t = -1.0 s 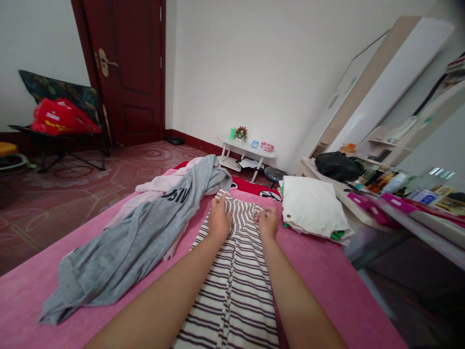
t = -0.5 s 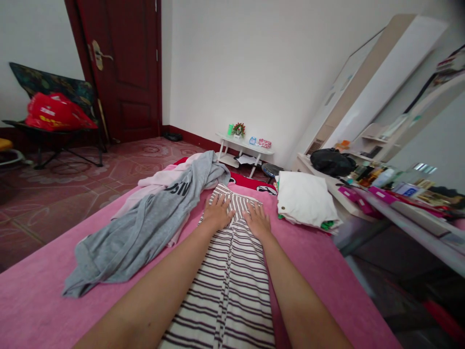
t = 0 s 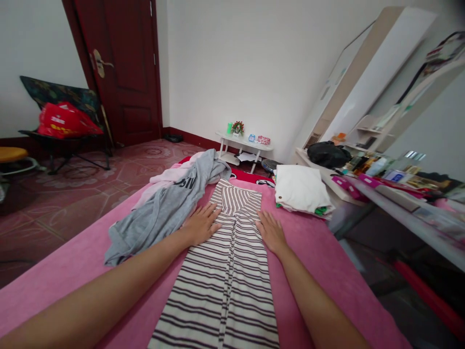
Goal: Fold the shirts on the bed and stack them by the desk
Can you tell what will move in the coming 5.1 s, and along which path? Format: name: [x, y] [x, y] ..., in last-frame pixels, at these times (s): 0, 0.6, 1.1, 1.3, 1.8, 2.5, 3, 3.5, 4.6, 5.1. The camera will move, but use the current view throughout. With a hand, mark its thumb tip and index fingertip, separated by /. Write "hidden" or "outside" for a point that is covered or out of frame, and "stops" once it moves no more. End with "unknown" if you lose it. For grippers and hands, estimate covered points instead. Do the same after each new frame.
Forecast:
black-and-white striped shirt: [230, 262] [228, 261] [232, 246] [233, 242] [233, 242] [239, 221] [239, 211] [239, 211] [272, 191] [296, 179]
right hand: [258, 222]/[258, 211] outside unknown

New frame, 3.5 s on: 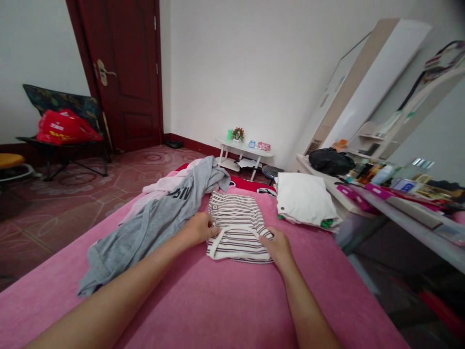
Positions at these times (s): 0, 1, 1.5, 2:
black-and-white striped shirt: [238, 226] [275, 205] [299, 188] [298, 189]
left hand: [223, 230]/[214, 235] [233, 232]/[235, 239] stops

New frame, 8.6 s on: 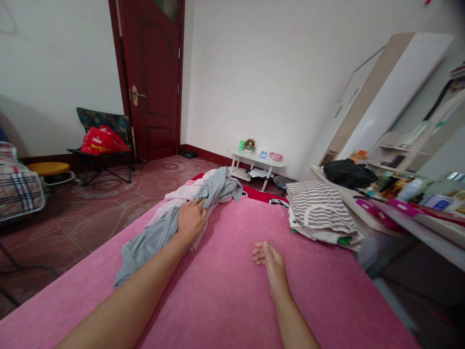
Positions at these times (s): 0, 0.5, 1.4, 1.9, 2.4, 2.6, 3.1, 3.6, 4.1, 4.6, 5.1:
gray long-sleeved shirt: [167, 228] [214, 253] [255, 266] [247, 246] [261, 281] [248, 283] [247, 284] [259, 287] [264, 279] [239, 285] [248, 271]
pale pink hoodie: [179, 194] [179, 194] [179, 194] [179, 194] [194, 201] [195, 200] [193, 196] [193, 208] stops
left hand: [207, 207]/[208, 202] [289, 334]/[301, 337] [222, 248]/[230, 226] [206, 183]/[209, 179] [209, 229]/[201, 202] [207, 232]/[203, 204] [187, 214]/[197, 206] [234, 318]/[247, 273] [239, 263]/[239, 274] unknown

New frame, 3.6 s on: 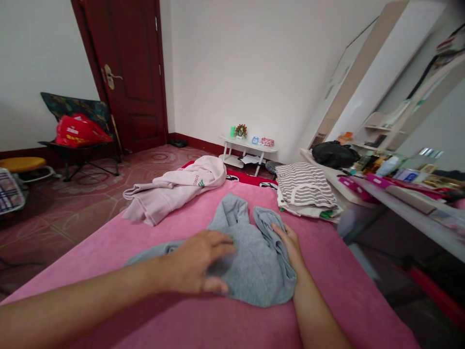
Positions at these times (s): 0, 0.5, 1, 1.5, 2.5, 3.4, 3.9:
gray long-sleeved shirt: [247, 257] [251, 249] [226, 250] [234, 241] [248, 224] [248, 231] [238, 221]
left hand: [223, 283]/[235, 246] [227, 237]/[228, 247] unknown
right hand: [274, 224]/[272, 223] [278, 236]/[275, 225] [335, 277]/[326, 245] unknown

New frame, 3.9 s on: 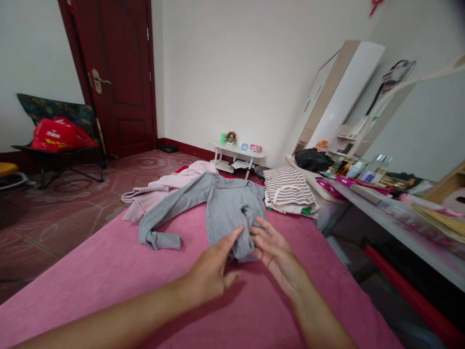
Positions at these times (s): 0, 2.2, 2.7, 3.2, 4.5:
gray long-sleeved shirt: [234, 213] [234, 253] [231, 243] [235, 249] [236, 252]
left hand: [240, 273]/[240, 227] [241, 236]/[241, 223] [241, 235]/[241, 222] [241, 236]/[240, 223] [234, 253]/[237, 234]
right hand: [260, 234]/[259, 218] [276, 218]/[271, 218] [261, 193]/[261, 191] [287, 218]/[293, 212] [260, 231]/[257, 230]

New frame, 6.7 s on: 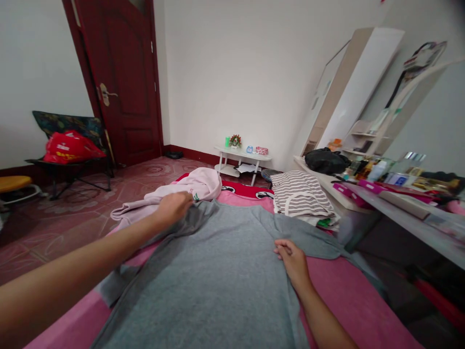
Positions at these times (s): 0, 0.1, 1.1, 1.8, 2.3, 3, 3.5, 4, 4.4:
gray long-sleeved shirt: [222, 276] [223, 274] [230, 263] [226, 273] [221, 293] [232, 279] [229, 265] [225, 264] [219, 264]
left hand: [191, 200]/[191, 202] [184, 188]/[184, 188] [218, 201]/[217, 201] [226, 227]/[225, 213] [193, 279]/[203, 250] [238, 254]/[234, 233] [239, 252]/[234, 233] unknown
right hand: [280, 243]/[275, 243] [278, 244]/[273, 244] [265, 212]/[264, 213] [254, 222]/[255, 213] [306, 246]/[307, 239] [285, 230]/[290, 232] [272, 217]/[271, 212] [265, 203]/[264, 202] [240, 206]/[240, 197]

